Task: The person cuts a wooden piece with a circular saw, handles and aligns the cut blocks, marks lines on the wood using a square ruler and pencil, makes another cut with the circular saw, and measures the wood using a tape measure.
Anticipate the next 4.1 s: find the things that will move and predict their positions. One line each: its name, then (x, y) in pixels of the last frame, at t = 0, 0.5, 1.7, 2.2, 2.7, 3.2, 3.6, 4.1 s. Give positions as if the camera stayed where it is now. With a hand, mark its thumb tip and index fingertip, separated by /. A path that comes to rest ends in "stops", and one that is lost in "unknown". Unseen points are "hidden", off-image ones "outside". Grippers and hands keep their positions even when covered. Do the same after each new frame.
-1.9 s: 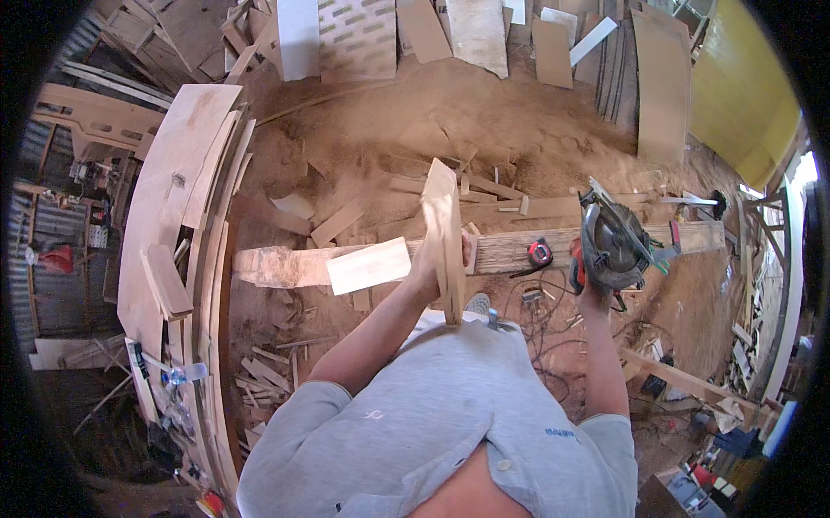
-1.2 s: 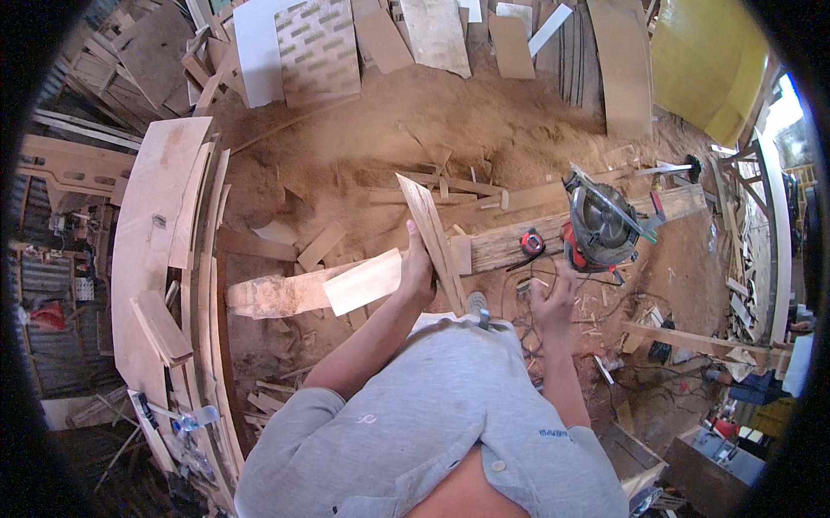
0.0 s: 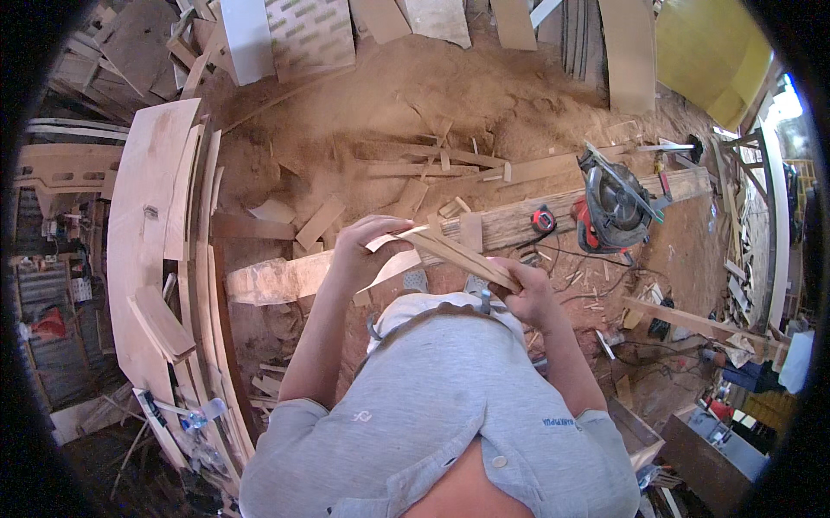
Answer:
stack of short wooden boards: (459, 256) (427, 253) (422, 245) stops
red and black tape measure: (543, 220) (543, 220) (503, 234) (428, 249) (470, 227) (491, 228) (492, 225) (480, 230)
left hand: (407, 247)/(407, 227) (386, 262)/(383, 264) (393, 263)/(395, 271) (391, 264)/(391, 264) (387, 261)/(386, 261) (389, 260)/(387, 261) (388, 262)/(384, 262) (390, 260)/(381, 257)
right hand: (496, 288)/(493, 259) (452, 241)/(467, 221) (510, 219)/(496, 217) (427, 259)/(426, 243) (471, 235)/(471, 221) (490, 233)/(491, 221) (489, 231)/(492, 216) (481, 236)/(479, 222)

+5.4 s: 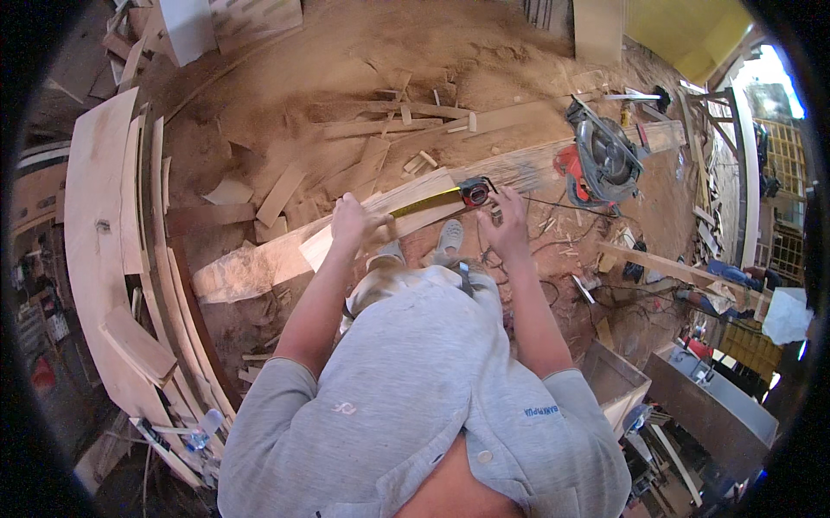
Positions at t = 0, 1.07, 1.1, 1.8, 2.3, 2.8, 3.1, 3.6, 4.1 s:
right hand: (478, 216)/(493, 193) (466, 187)/(472, 171) (466, 187)/(472, 171) (466, 188)/(471, 170) (465, 187)/(471, 170) (466, 185)/(471, 169) (466, 185)/(471, 169) (466, 187)/(471, 169) (468, 199)/(478, 173)

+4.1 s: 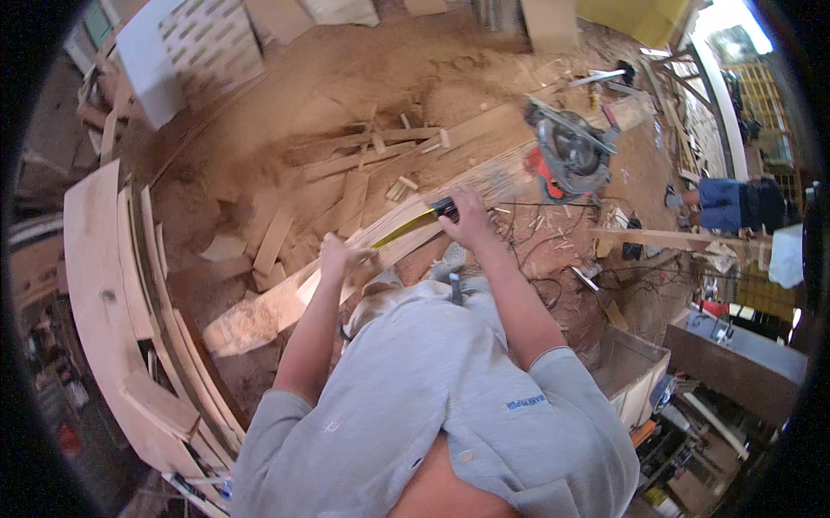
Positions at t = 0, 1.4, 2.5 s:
stack of short wooden boards: (396, 231) (374, 247) (394, 235)
dark marking pencil: hidden (582, 128) (422, 233)
left hand: (372, 252)/(336, 244) (355, 263)/(312, 254) (379, 253)/(347, 237)
right hand: (445, 218)/(449, 192) (590, 130)/(590, 126) (407, 237)/(401, 235)

